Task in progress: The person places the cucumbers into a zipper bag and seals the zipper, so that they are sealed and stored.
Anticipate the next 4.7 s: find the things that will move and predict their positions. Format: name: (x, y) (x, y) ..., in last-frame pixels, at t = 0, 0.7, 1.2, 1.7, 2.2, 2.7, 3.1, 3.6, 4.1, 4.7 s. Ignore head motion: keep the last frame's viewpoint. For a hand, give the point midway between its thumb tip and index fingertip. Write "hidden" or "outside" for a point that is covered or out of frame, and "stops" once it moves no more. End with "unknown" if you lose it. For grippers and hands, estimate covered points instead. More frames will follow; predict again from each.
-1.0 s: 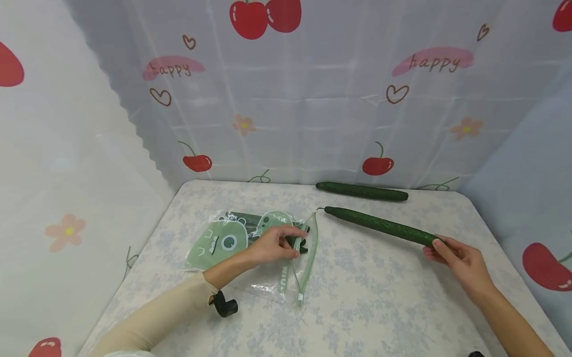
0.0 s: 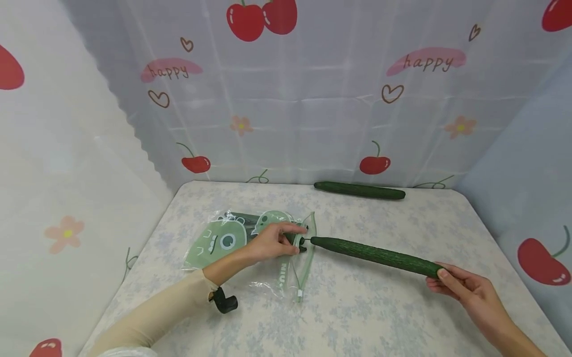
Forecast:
green cucumber: (377, 256) (341, 265) (316, 260) (300, 258) (282, 255) (274, 257) (270, 257) (267, 257) (264, 255) (260, 254)
right hand: (438, 268) (394, 272) (366, 265) (342, 259) (322, 255) (312, 257) (309, 264) (310, 262) stops

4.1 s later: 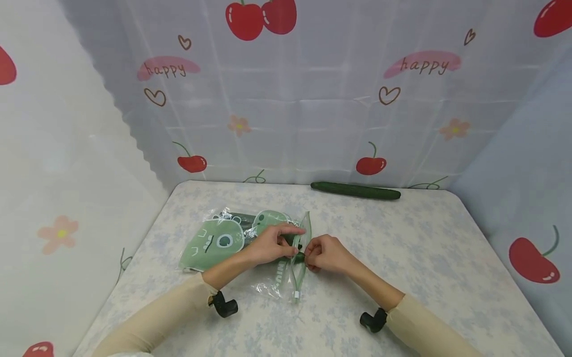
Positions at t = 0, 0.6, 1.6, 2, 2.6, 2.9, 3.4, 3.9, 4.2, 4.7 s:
green cucumber: (356, 190) (356, 190) (356, 190) (357, 190) (359, 191) (359, 192) (358, 199) (370, 212) (372, 224) (375, 239)
right hand: (308, 260) (306, 259) (373, 215) (393, 195) (395, 196) (394, 199) (390, 213) (410, 222) (416, 234) (424, 248)

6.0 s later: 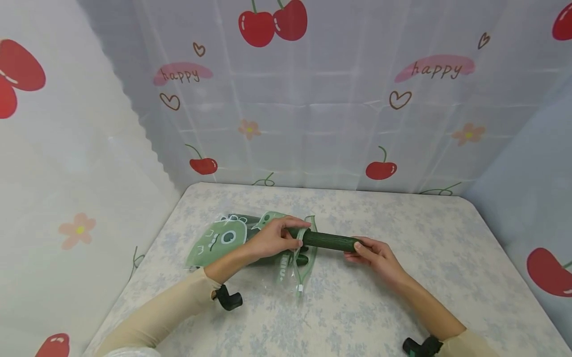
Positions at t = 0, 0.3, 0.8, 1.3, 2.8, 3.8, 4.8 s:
green cucumber: (308, 239) (295, 237) (278, 235) (273, 236) hidden hidden hidden
left hand: (309, 235) (309, 234) (308, 234) (307, 234) (322, 242) (296, 276) (286, 294)
right hand: (353, 242) (335, 239) (314, 240) (320, 240) (345, 249) (334, 270) (304, 303)

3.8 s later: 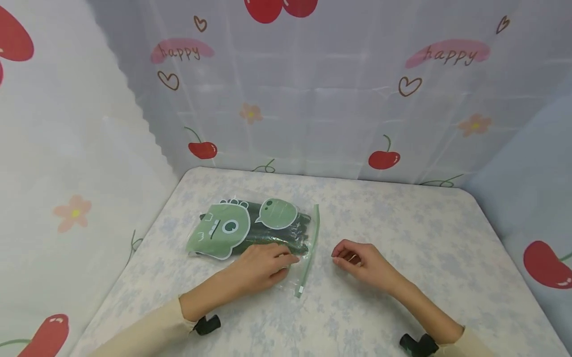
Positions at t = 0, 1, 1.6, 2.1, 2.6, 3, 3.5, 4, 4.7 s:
left hand: (297, 265) (286, 283) (291, 283) (296, 275) (295, 280) (294, 281) (294, 281) (294, 281) (295, 286)
right hand: (336, 261) (304, 293) (303, 279) (307, 275) (317, 261) (317, 251) (320, 247) (316, 247) (317, 253)

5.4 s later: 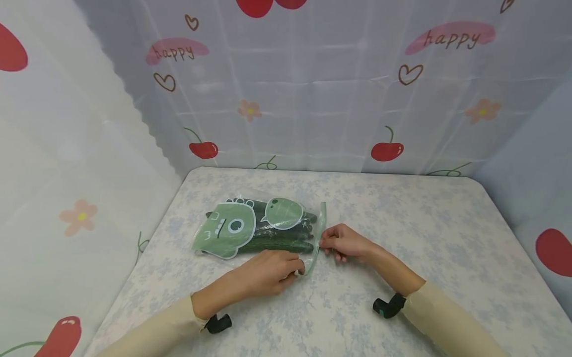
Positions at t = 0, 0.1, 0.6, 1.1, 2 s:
left hand: (302, 276) (305, 274) (305, 264) (311, 262) (308, 269)
right hand: (323, 247) (323, 251) (323, 259) (324, 255) (328, 228)

